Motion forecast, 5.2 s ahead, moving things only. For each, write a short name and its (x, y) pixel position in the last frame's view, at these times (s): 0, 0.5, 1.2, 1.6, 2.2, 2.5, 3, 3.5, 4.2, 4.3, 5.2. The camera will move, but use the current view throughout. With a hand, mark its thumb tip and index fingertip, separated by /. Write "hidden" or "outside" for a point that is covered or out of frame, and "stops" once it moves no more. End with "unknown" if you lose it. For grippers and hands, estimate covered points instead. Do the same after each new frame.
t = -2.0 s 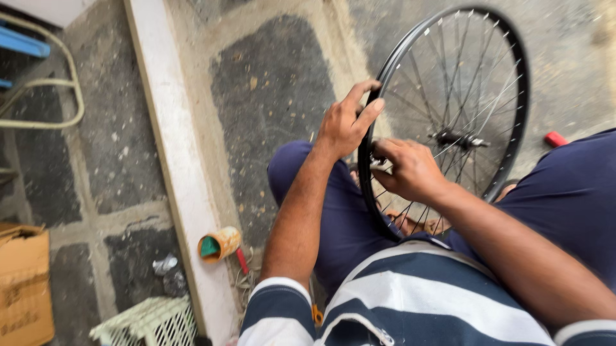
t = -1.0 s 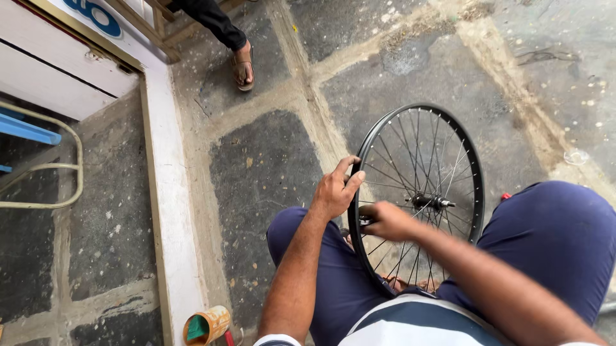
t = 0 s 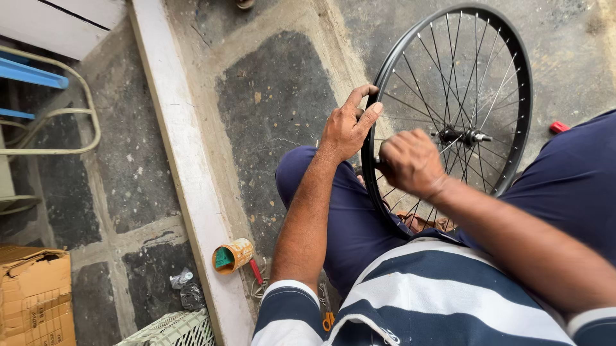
black spoked bicycle wheel: (450, 128) (435, 131) (439, 122) (439, 127) (442, 122) (442, 124) (440, 124) (443, 125) (446, 123) (441, 126) (439, 135)
small metal spoke wrench: (378, 161) (375, 168) (374, 157) (372, 158) (373, 150) (376, 156) (377, 151) (377, 160) (380, 162) (380, 160) (386, 168)
left hand: (379, 106)/(373, 90) (366, 89)/(362, 68) (358, 97)/(358, 86) (369, 108)/(358, 87) (372, 99)/(364, 80) (374, 100)/(365, 82) (376, 101)/(367, 82) (375, 97)/(366, 83) (375, 96)/(371, 85) (374, 96)/(371, 85) (384, 104)/(377, 91)
right hand: (376, 168)/(386, 155) (376, 170)/(376, 161) (372, 161)/(374, 150) (369, 166)/(371, 146) (374, 156)/(370, 139) (380, 166)/(381, 148) (372, 163)/(373, 147) (376, 161)/(373, 144) (375, 167)/(374, 149) (382, 174)/(378, 153) (382, 174)/(387, 164)

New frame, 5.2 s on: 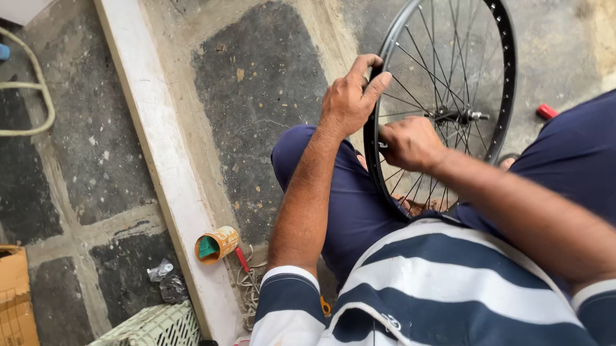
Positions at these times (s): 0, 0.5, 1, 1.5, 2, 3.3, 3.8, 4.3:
black spoked bicycle wheel: (444, 108) (445, 108) (444, 105) (449, 108) (445, 106) (419, 108) (431, 101) (459, 98)
small metal spoke wrench: (383, 145) (386, 141) (389, 137) (384, 143) (388, 134) hidden (402, 143) (399, 138)
left hand: (388, 74)/(377, 61) (391, 76)/(380, 62) (388, 75)/(379, 62) (389, 78)/(381, 65) (385, 73)/(381, 65) (401, 114)/(381, 52) (400, 107)/(380, 48) (401, 104)/(383, 45)
right hand: (378, 151)/(384, 141) (377, 142)/(385, 136) (394, 145)/(390, 131) (383, 149)/(393, 137) (383, 148)/(378, 131) (403, 143)/(397, 132) (394, 147)/(398, 135) (389, 153)/(395, 131)

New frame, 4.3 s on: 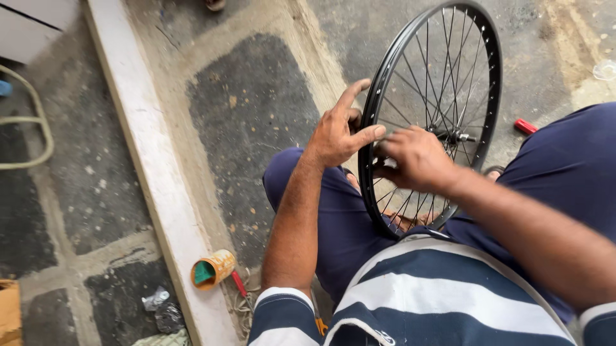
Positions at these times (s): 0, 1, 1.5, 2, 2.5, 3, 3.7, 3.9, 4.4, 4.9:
black spoked bicycle wheel: (433, 123) (432, 120) (426, 123) (426, 134) (428, 136) (421, 145) (409, 162) (403, 163) (417, 165) (417, 139)
small metal spoke wrench: (383, 161) (409, 130) (436, 143) (439, 149) (441, 147) (443, 145) (438, 162) (433, 158) (422, 148) (412, 138)
left hand: (382, 130)/(363, 78) (424, 145)/(392, 94) (393, 132)/(417, 129) (417, 146)/(435, 136) (411, 149)/(433, 144) (410, 125)/(426, 138) (400, 143)/(421, 151) (390, 146)/(415, 151) (400, 151)/(424, 157) (386, 137)/(412, 136)
right hand: (374, 175)/(379, 154) (417, 133)/(409, 122) (417, 137)/(417, 116) (426, 160)/(420, 131) (420, 157)/(430, 130) (403, 142)/(428, 133) (415, 167)/(420, 142) (425, 184)/(433, 143) outside (513, 197)/(512, 141)

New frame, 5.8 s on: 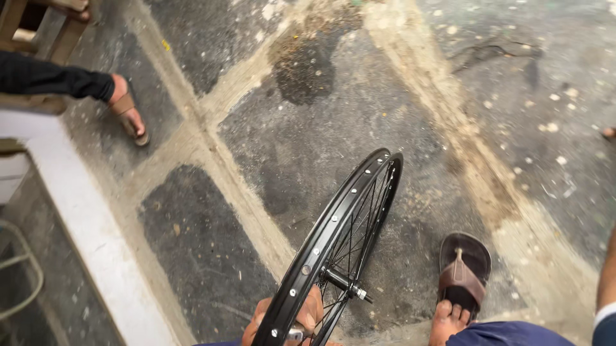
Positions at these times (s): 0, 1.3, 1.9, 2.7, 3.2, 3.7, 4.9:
black spoked bicycle wheel: (335, 264) (375, 328) (341, 322) outside outside outside outside
small metal spoke wrench: (296, 334) hidden hidden hidden outside outside outside
red-handled screwdriver: hidden (410, 204) outside stops
left hand: (247, 315)/(280, 292) (364, 321)/(387, 324) (320, 322)/(349, 321) outside outside outside/(347, 345) outside
right hand: (537, 114)/(569, 84) (372, 249)/(372, 225) outside outside outside outside outside

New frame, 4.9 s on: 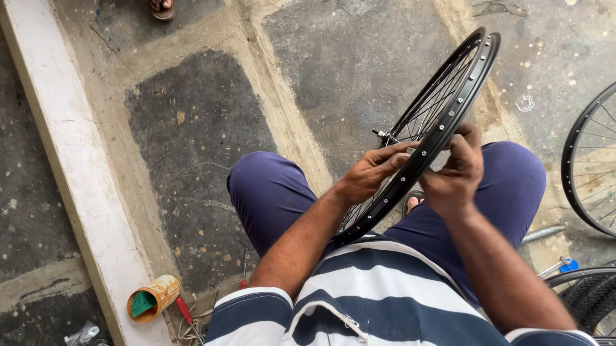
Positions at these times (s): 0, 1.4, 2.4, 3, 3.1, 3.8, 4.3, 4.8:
black spoked bicycle wheel: (422, 139) (414, 146) (418, 144) (417, 142) (420, 140) (403, 134) (403, 135) (400, 140)
small metal spoke wrench: (439, 161) hidden (443, 164) (431, 176) (432, 171) (425, 119) (413, 129) (408, 146)
left hand: (399, 158)/(419, 146) (409, 137)/(416, 163) (401, 158)/(421, 150) (404, 143)/(422, 144) (397, 145)/(411, 136) (382, 184)/(382, 118) (385, 187)/(377, 127) (386, 190)/(366, 130)
right hand: (405, 156)/(423, 147) (411, 173)/(406, 138) (419, 165)/(426, 145) (414, 166)/(423, 156) (417, 160)/(425, 152) (429, 126)/(428, 115) (415, 124)/(395, 124) (393, 153)/(386, 127)

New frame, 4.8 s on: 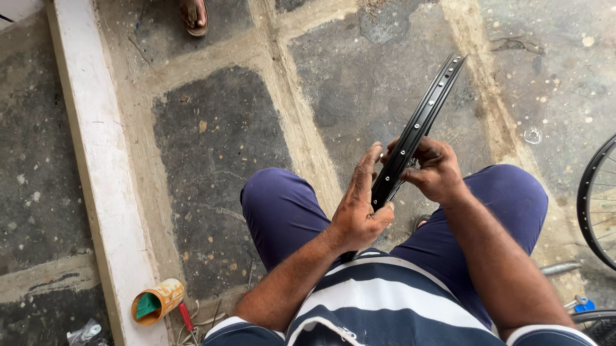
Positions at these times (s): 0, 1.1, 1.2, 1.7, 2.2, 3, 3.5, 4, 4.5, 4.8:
black spoked bicycle wheel: (404, 159) (401, 161) (402, 164) (405, 154) (407, 149) (400, 155) (411, 152) (412, 151) (412, 150) (410, 144)
small metal spoke wrench: (412, 164) (411, 149) (409, 157) (411, 152) (418, 161) (409, 152) (420, 162) (421, 159) (426, 159) hidden
left hand: (387, 206)/(371, 146) (392, 202)/(371, 144) (390, 204)/(373, 145) (390, 204)/(371, 143) (390, 204)/(371, 144) (395, 202)/(370, 143) (401, 206)/(382, 144) (401, 207)/(380, 146) (397, 211)/(379, 152) (388, 218)/(384, 172)
right hand: (397, 170)/(392, 145) (407, 152)/(390, 135) (401, 161)/(392, 141) (408, 155)/(394, 139) (398, 155)/(411, 152) (402, 154)/(400, 145) (388, 156)/(420, 154) (421, 160)/(400, 138) (401, 154)/(415, 150) (438, 128)/(431, 125)

